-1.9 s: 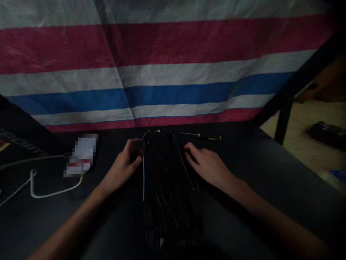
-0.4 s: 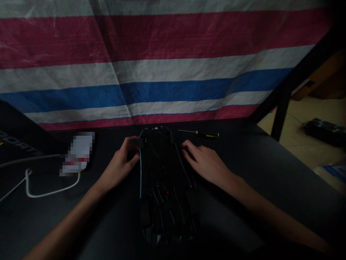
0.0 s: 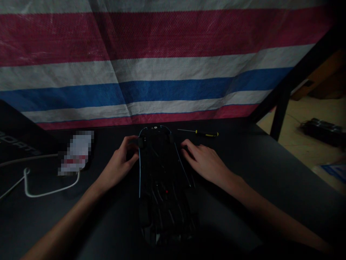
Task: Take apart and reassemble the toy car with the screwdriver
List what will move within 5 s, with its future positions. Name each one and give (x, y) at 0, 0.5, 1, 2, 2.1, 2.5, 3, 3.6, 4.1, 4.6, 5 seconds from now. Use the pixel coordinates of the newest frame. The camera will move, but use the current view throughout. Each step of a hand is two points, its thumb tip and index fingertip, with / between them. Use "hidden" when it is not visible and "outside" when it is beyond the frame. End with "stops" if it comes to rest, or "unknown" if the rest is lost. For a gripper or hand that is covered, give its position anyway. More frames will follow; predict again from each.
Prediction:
black-handled screwdriver: (188, 168) (188, 168) (188, 168) (188, 168) (188, 168) (188, 168) (188, 168) (188, 168) (188, 168) (188, 168) (200, 132)
left hand: (141, 152)/(140, 141) (141, 152)/(140, 140) (141, 153)/(141, 141) (141, 153)/(140, 141) (141, 153)/(140, 141) (141, 153)/(140, 141) (141, 154)/(140, 141) (141, 154)/(141, 141) (142, 154)/(141, 141) (140, 153)/(140, 140) (133, 142)/(136, 134)
right hand: (185, 152)/(182, 150) (184, 152)/(182, 150) (184, 152)/(182, 150) (185, 152)/(182, 150) (184, 152)/(182, 150) (184, 152)/(182, 150) (184, 152)/(182, 150) (185, 152)/(182, 150) (184, 154)/(183, 151) (185, 150)/(183, 147) (186, 132)/(189, 135)

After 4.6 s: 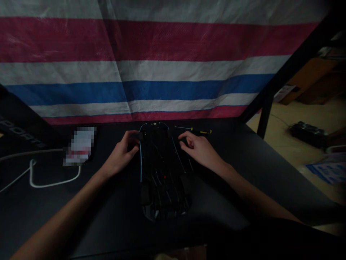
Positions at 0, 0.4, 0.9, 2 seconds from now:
black-handled screwdriver: (188, 156) (194, 125) (182, 132) (177, 131)
left hand: (140, 146)/(140, 135) (134, 136)/(137, 130) (143, 144)/(140, 132) (143, 144)/(141, 131)
right hand: (181, 145)/(179, 142) (182, 125)/(184, 128) (171, 134)/(175, 137) (170, 131)/(171, 132)

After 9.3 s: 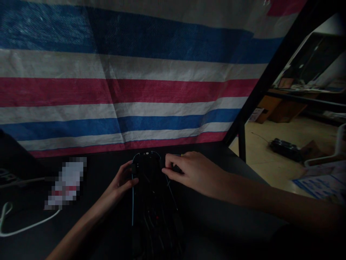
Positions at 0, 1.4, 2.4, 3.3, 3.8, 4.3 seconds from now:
right hand: (166, 171)/(169, 171) (174, 177)/(171, 177) (175, 179)/(169, 175) (174, 178)/(170, 177) (173, 173)/(172, 173) (168, 173)/(172, 174)

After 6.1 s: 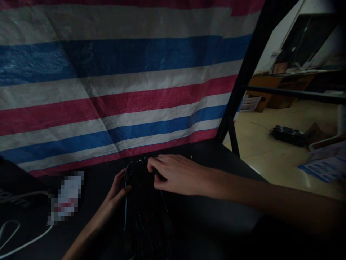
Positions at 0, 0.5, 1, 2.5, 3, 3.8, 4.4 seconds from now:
left hand: (129, 182)/(128, 168) (149, 193)/(154, 179) (157, 198)/(162, 187) (157, 198)/(162, 185) stops
right hand: (155, 178)/(152, 172) (152, 178)/(150, 170) (152, 181)/(153, 180) (158, 182)/(153, 176) (157, 177)/(156, 178) (156, 177)/(154, 176) (157, 178)/(153, 177)

